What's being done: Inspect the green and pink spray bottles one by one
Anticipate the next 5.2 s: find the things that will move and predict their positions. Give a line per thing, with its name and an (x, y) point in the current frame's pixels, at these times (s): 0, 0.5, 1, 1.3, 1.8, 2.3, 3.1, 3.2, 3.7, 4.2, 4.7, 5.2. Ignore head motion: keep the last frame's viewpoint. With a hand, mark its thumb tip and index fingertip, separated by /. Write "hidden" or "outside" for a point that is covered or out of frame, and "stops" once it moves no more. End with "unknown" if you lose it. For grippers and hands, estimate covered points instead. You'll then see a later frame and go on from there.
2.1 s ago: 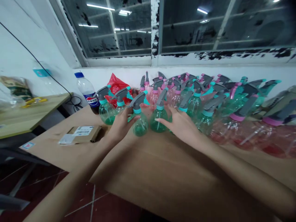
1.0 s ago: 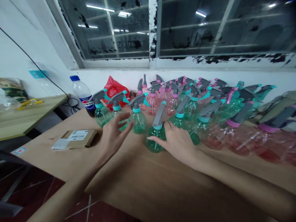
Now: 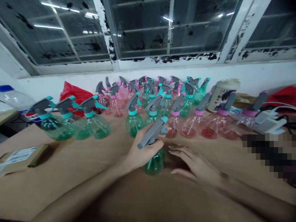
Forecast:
green spray bottle: (153, 154) (162, 147) stops
left hand: (160, 141)/(169, 129) (167, 137)/(173, 134) (167, 139)/(172, 136) (165, 139)/(167, 137) (168, 140)/(177, 131) (166, 139)/(173, 136) (170, 139)/(179, 126) (168, 139)/(177, 129) (167, 139)/(173, 136) (168, 140)/(179, 129) (168, 140)/(174, 134) (167, 139)/(172, 139)
right hand: (174, 171)/(170, 152) (184, 161)/(176, 149) stops

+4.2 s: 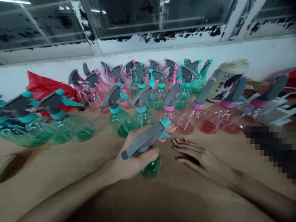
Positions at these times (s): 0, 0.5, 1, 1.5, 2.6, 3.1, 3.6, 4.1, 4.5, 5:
green spray bottle: (149, 157) (150, 156) (149, 157) (149, 156) (149, 157) (148, 157) (148, 158) (148, 160) (112, 161) (90, 141)
left hand: (158, 149)/(173, 133) (159, 149)/(167, 139) (157, 147)/(165, 145) (160, 147)/(173, 134) (156, 147)/(162, 144) (158, 142)/(155, 141) unknown
right hand: (182, 162)/(173, 151) (182, 162)/(173, 151) (181, 162)/(173, 151) (181, 161)/(173, 150) (182, 161)/(173, 150) (182, 162)/(173, 151) (182, 162)/(173, 151) (182, 162)/(173, 151) (180, 161)/(171, 147) (125, 138)/(126, 120)

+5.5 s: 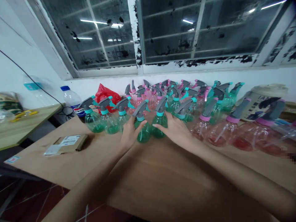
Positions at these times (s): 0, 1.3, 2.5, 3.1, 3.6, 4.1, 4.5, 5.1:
green spray bottle: (142, 127) (141, 119) stops
green spray bottle: (160, 122) (159, 133) (185, 153) (186, 152) stops
left hand: (145, 122)/(141, 119) (140, 132)/(136, 120) (195, 137)/(196, 138) (197, 138)/(200, 136) (197, 137)/(200, 132) (197, 138)/(199, 136) (194, 136)/(199, 133) (193, 136)/(195, 137)
right hand: (156, 124)/(164, 110) (154, 135)/(164, 123) (217, 167)/(208, 155) (217, 166)/(208, 153) (219, 170)/(209, 153) (219, 171)/(209, 154) (220, 170)/(210, 155) (222, 171)/(212, 154)

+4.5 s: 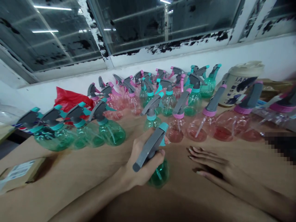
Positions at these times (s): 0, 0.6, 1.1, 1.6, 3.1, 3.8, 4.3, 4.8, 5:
left hand: (162, 150)/(167, 146) (161, 149)/(163, 151) (162, 151)/(169, 144) (161, 149)/(163, 147) (161, 149)/(163, 147) unknown
right hand: (201, 173)/(190, 156) (203, 174)/(192, 156) (202, 175)/(192, 157) (203, 175)/(192, 156) (203, 177)/(192, 164) stops

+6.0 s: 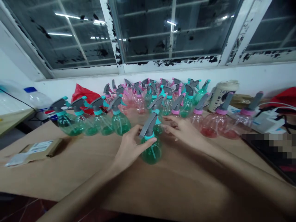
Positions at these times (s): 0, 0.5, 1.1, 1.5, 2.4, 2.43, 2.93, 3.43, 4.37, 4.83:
green spray bottle: (150, 146) (133, 131) (138, 122) (137, 120) (138, 118) stops
green spray bottle: (157, 120) (154, 121) (156, 122) (156, 126) (163, 159) (162, 160) (169, 146) (170, 139) (169, 137) (170, 136)
left hand: (154, 137)/(148, 135) (135, 124)/(130, 121) (141, 115)/(137, 110) (139, 114)/(136, 109) (179, 147)/(178, 134) (178, 146)/(178, 134) (175, 132)/(173, 133) (177, 132)/(178, 132) (176, 131)/(181, 125) (176, 130)/(183, 122)
right hand: (164, 125)/(162, 117) (150, 119)/(161, 108) (151, 121)/(159, 119) (151, 126)/(162, 122) (160, 180)/(165, 148) (162, 180)/(166, 148) (192, 155)/(186, 147) (188, 153)/(182, 148) (190, 155)/(183, 144) (190, 158)/(183, 143)

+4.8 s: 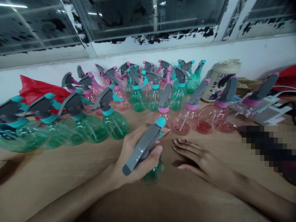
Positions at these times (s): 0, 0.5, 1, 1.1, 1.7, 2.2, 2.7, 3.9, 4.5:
left hand: (160, 147)/(171, 133) (159, 149)/(162, 142) (159, 147)/(166, 133) (160, 148)/(167, 135) (157, 148)/(164, 141) (156, 147)/(161, 143) unknown

